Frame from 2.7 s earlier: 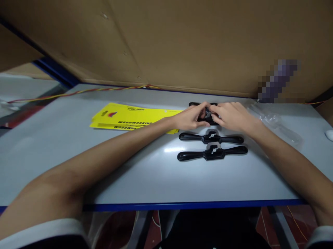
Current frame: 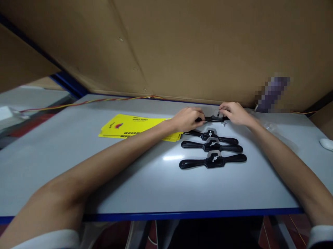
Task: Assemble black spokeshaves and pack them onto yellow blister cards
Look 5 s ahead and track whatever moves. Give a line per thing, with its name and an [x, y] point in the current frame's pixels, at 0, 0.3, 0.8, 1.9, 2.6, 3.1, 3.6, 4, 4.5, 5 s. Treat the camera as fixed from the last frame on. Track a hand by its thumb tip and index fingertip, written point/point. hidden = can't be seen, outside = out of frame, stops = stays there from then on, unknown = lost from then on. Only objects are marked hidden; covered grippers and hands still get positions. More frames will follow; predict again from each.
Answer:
small silver thumb screw: [224, 124] [224, 124] [222, 124] [215, 117] [219, 109] [216, 115] hidden hidden hidden hidden
left hand: [204, 122]/[204, 124] [206, 116]/[203, 119] [213, 120]/[211, 117] [212, 125]/[211, 119] [212, 125]/[212, 118] [212, 125]/[213, 118] [213, 125]/[214, 117] [212, 125]/[211, 119] [212, 124]/[210, 120] [212, 124]/[208, 121]
right hand: [220, 111]/[216, 112] [218, 112]/[214, 111] [222, 127]/[221, 125] [218, 118]/[214, 119] [216, 111]/[216, 107] [218, 119]/[212, 116] [217, 118]/[215, 121] [216, 117]/[212, 120] [215, 117]/[211, 120] [214, 118]/[207, 118]

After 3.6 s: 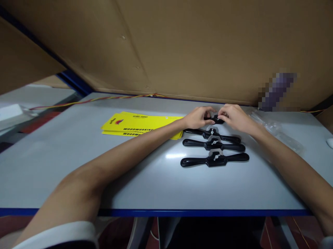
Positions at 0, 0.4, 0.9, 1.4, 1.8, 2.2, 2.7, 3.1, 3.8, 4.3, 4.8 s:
right hand: [219, 117]/[217, 119] [218, 115]/[215, 119] [217, 115]/[214, 118] [216, 116]/[209, 116] [216, 119]/[211, 122] [216, 117]/[215, 118] [216, 118]/[215, 119] [217, 117]/[219, 120] [218, 121]/[216, 121] [217, 118]/[217, 119] [219, 120]/[220, 122]

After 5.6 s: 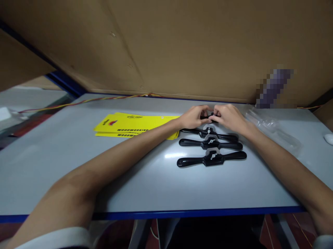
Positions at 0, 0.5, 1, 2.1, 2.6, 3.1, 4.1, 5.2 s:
right hand: [211, 117]/[213, 117] [213, 113]/[214, 116] [215, 116]/[219, 123] [218, 119]/[211, 116] [215, 115]/[217, 120] [216, 116]/[215, 117] [215, 114]/[216, 116] [213, 114]/[214, 116]

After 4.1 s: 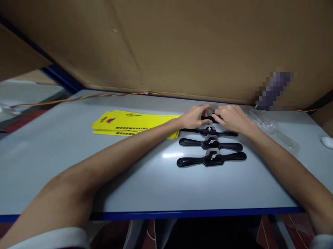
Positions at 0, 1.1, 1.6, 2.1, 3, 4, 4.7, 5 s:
clear plastic blister shell: hidden hidden hidden [264, 124] [223, 100] [205, 114] [206, 114] [203, 115]
yellow blister card: [135, 122] [135, 122] [135, 122] [135, 122] [135, 122] [138, 121] [135, 108] [136, 109]
left hand: [211, 122]/[213, 114] [210, 121]/[212, 113] [209, 121]/[209, 114] [209, 121]/[211, 111] [193, 119]/[196, 121] [172, 121]/[169, 116] [160, 110]/[161, 101] [170, 113]/[163, 94]
right hand: [215, 115]/[216, 117] [213, 114]/[214, 116] [211, 113]/[211, 121] [239, 105]/[238, 107] [228, 107]/[230, 103] [217, 113]/[222, 117] [219, 113]/[217, 118] [216, 110]/[218, 111]

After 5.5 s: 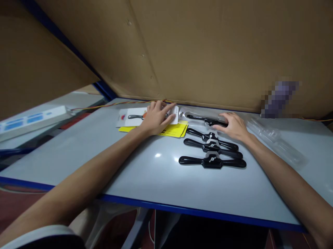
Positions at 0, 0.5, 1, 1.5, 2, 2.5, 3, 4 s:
black spokeshave: [210, 122] [210, 120] [211, 122] [212, 123] [211, 122] [212, 122] [211, 121] [215, 115]
clear plastic blister shell: [207, 120] [207, 120] [208, 121] [209, 121] [208, 121] [209, 120] [209, 120] [214, 113]
yellow blister card: [148, 116] [152, 119] [152, 121] [154, 120] [152, 119] [153, 115] [160, 116] [183, 112]
left hand: [174, 114]/[175, 104] [180, 117]/[180, 107] [180, 119]/[182, 110] [180, 120]/[181, 112] [180, 117]/[181, 110] [182, 119]/[182, 109] [191, 118]/[184, 110] [167, 107]/[165, 105]
right hand: [213, 125]/[217, 118] [215, 122]/[219, 118] [220, 118]/[221, 120] [220, 118]/[221, 120] [221, 117]/[221, 120] [221, 117]/[223, 122] [221, 116]/[221, 120] [229, 114]/[230, 111]

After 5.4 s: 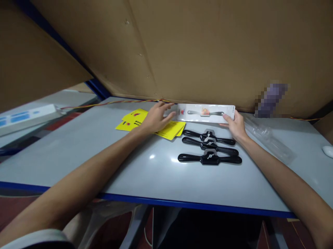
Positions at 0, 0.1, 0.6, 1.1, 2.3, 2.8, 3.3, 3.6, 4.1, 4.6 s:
black spokeshave: [209, 136] [209, 136] [209, 136] [209, 136] [207, 128] [202, 120] [214, 118] [216, 119] [212, 125] [214, 124]
clear plastic blister shell: [205, 113] [209, 108] [208, 112] stops
yellow blister card: [204, 113] [209, 108] [208, 113] stops
clear plastic blister shell: [269, 139] [269, 139] [269, 139] [253, 125] [209, 122] [198, 110] [216, 119] [214, 121] [210, 126] [211, 124]
yellow blister card: [152, 125] [152, 125] [152, 125] [152, 125] [152, 125] [152, 125] [152, 125] [147, 123] [147, 119] [149, 120]
left hand: [175, 113]/[175, 106] [172, 115]/[174, 110] [177, 130]/[177, 120] [186, 132]/[191, 130] [185, 121]/[187, 121] [183, 108]/[179, 107] [171, 124]/[170, 114] [172, 136]/[172, 118] [168, 122]/[159, 122] [179, 124]/[176, 107]
right hand: [223, 114]/[224, 110] [226, 113]/[224, 108] [227, 122]/[225, 113] [254, 120]/[259, 115] [219, 135]/[217, 123] [217, 130]/[215, 123] [229, 124]/[230, 119] [236, 115]/[234, 118] stops

